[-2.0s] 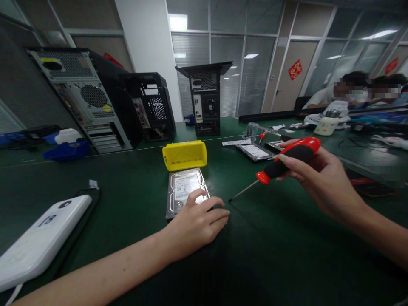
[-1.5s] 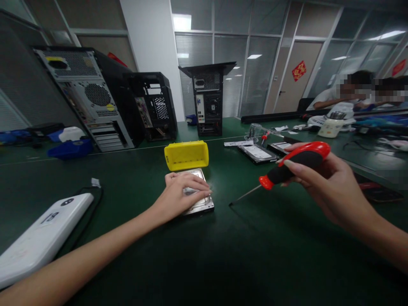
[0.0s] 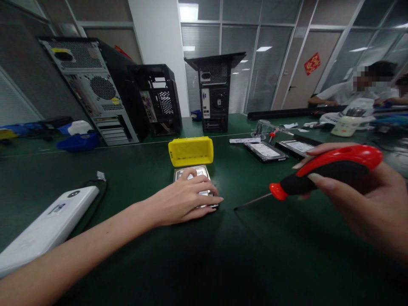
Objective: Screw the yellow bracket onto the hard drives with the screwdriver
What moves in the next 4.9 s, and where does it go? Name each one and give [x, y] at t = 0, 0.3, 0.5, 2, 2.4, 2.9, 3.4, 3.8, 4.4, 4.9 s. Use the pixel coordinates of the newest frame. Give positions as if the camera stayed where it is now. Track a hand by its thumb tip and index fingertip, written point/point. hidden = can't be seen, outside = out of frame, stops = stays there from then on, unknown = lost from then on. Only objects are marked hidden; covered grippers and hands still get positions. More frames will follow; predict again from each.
red and black screwdriver: [304, 179] [291, 158] [286, 157] [270, 158] [259, 149] [233, 142] [231, 139] [223, 138] [231, 140] [226, 139]
left hand: [214, 210]/[225, 203] [214, 210]/[223, 204] [214, 209]/[222, 205] [219, 208]/[221, 205] [219, 209]/[223, 206] [218, 209]/[222, 205] [201, 186]/[213, 182] [176, 189]/[173, 186] [168, 219]/[161, 212] [169, 220]/[162, 213]
right hand: [310, 179]/[311, 157] [297, 150]/[295, 129] [289, 152]/[285, 128] [269, 160]/[264, 134] [252, 157]/[248, 126] [222, 144]/[221, 122] [220, 135]/[226, 97] [224, 114]/[215, 101] [231, 118]/[228, 110] [230, 118]/[219, 106]

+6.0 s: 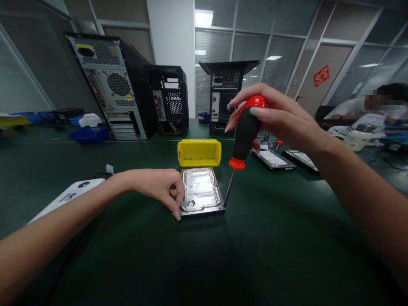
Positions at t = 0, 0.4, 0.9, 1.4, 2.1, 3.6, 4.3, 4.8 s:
red and black screwdriver: [243, 143] [251, 143] [245, 142] [231, 142] [228, 151] [270, 121] [266, 126] [262, 125]
left hand: [177, 218]/[175, 212] [177, 218]/[175, 212] [172, 220]/[175, 213] [188, 197]/[185, 195] [233, 199]/[227, 197] [230, 217]/[233, 217] [233, 226]/[232, 217] [230, 210]/[232, 211]
right hand: [253, 112]/[231, 107] [247, 126]/[247, 115] [256, 105]/[237, 107] [240, 106]/[212, 84] [227, 129]/[201, 108] [285, 84]/[260, 52] [269, 100]/[254, 66] [263, 102]/[250, 67]

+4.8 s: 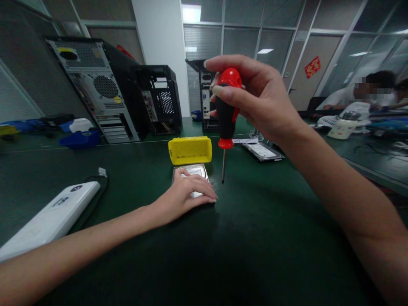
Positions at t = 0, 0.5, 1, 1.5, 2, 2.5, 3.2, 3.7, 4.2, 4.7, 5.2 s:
red and black screwdriver: [227, 119] [226, 120] [226, 120] [223, 129] [213, 138] [213, 136] [213, 140] [214, 140] [238, 112] [242, 100] [240, 109]
left hand: [215, 200]/[217, 202] [215, 198]/[218, 200] [215, 199]/[219, 200] [216, 202]/[218, 202] [213, 203]/[220, 203] [210, 203]/[217, 202] [210, 204]/[217, 202] [209, 205]/[215, 201] [222, 209]/[229, 207] [230, 223]/[229, 219] [213, 191]/[211, 191]
right hand: [223, 98]/[208, 67] [223, 94]/[208, 66] [222, 92]/[208, 66] [219, 97]/[202, 74] [206, 112]/[193, 90] [209, 111]/[197, 88] [212, 133]/[203, 103] [211, 141]/[201, 104] [232, 91]/[229, 57] [239, 85]/[237, 49] [237, 80]/[237, 59]

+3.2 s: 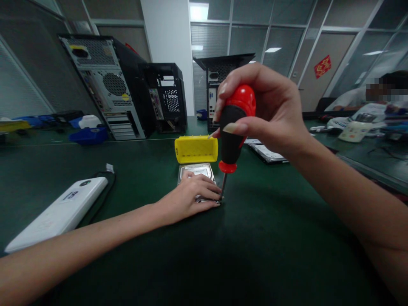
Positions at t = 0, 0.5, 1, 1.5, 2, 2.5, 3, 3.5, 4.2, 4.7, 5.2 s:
red and black screwdriver: [232, 139] [233, 139] [259, 109] [263, 97] [257, 107] [232, 131] [233, 132] [238, 141] [240, 135] [236, 137] [236, 139]
left hand: [218, 205]/[224, 203] [217, 205]/[223, 202] [230, 210]/[237, 209] [239, 225]/[237, 221] [221, 192]/[219, 191] [223, 199]/[220, 199] [221, 201]/[219, 199] [221, 209]/[222, 203] [223, 216]/[222, 211] [220, 229]/[226, 217] [214, 217]/[218, 211]
right hand: [232, 131]/[224, 99] [230, 139]/[221, 100] [255, 87]/[253, 50] [261, 81]/[262, 40] [257, 75]/[257, 53] [229, 118]/[227, 92] [231, 116]/[228, 90] [229, 129]/[224, 111] [232, 120]/[229, 103] [227, 124]/[224, 109] [225, 128]/[222, 113]

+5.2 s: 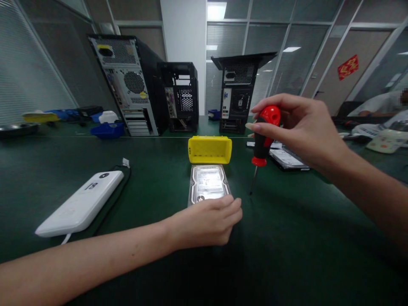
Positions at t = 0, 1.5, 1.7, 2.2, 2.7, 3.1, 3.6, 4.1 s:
red and black screwdriver: [263, 143] [263, 139] [269, 130] [277, 131] [270, 134] [269, 138] [267, 140] [261, 139]
small screw: hidden [235, 199] [230, 193] [236, 194] [235, 195] [237, 198] [237, 202] [236, 203]
left hand: [229, 223]/[232, 217] [227, 189]/[222, 187] [228, 192]/[225, 190] [236, 202]/[236, 184] [239, 205]/[237, 188] [240, 208]/[239, 190] [242, 210]/[241, 195] [240, 213]/[241, 197]
right hand: [251, 130]/[249, 114] [261, 121]/[257, 112] [270, 108]/[269, 102] [280, 111]/[280, 95] [269, 120]/[268, 104] [267, 127]/[264, 109] [262, 127]/[262, 111] [254, 131]/[249, 110]

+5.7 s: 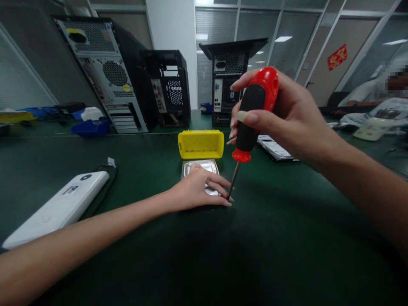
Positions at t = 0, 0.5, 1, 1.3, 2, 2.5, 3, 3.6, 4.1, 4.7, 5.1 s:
red and black screwdriver: [249, 127] [247, 128] [243, 127] [243, 128] [240, 129] [241, 130] [237, 130] [235, 129] [232, 130] [230, 129] [234, 128]
small screw: [228, 199] [227, 198] [225, 198] hidden hidden hidden hidden hidden hidden [221, 205] [222, 205]
left hand: [233, 206]/[234, 192] [233, 205]/[235, 191] [231, 206]/[234, 191] [227, 197]/[236, 187] [228, 201]/[230, 197] [225, 199]/[233, 193] [225, 200]/[232, 194] [225, 202]/[234, 193] [225, 203]/[237, 195] [225, 208]/[235, 196] [224, 204]/[235, 186]
right hand: [243, 120]/[234, 91] [239, 119]/[233, 90] [239, 121]/[233, 95] [237, 118]/[232, 91] [232, 119]/[230, 83] [233, 122]/[238, 75] [242, 111]/[236, 56] [232, 119]/[226, 85] [220, 121]/[226, 98] [231, 94]/[221, 88] [221, 104]/[227, 78]

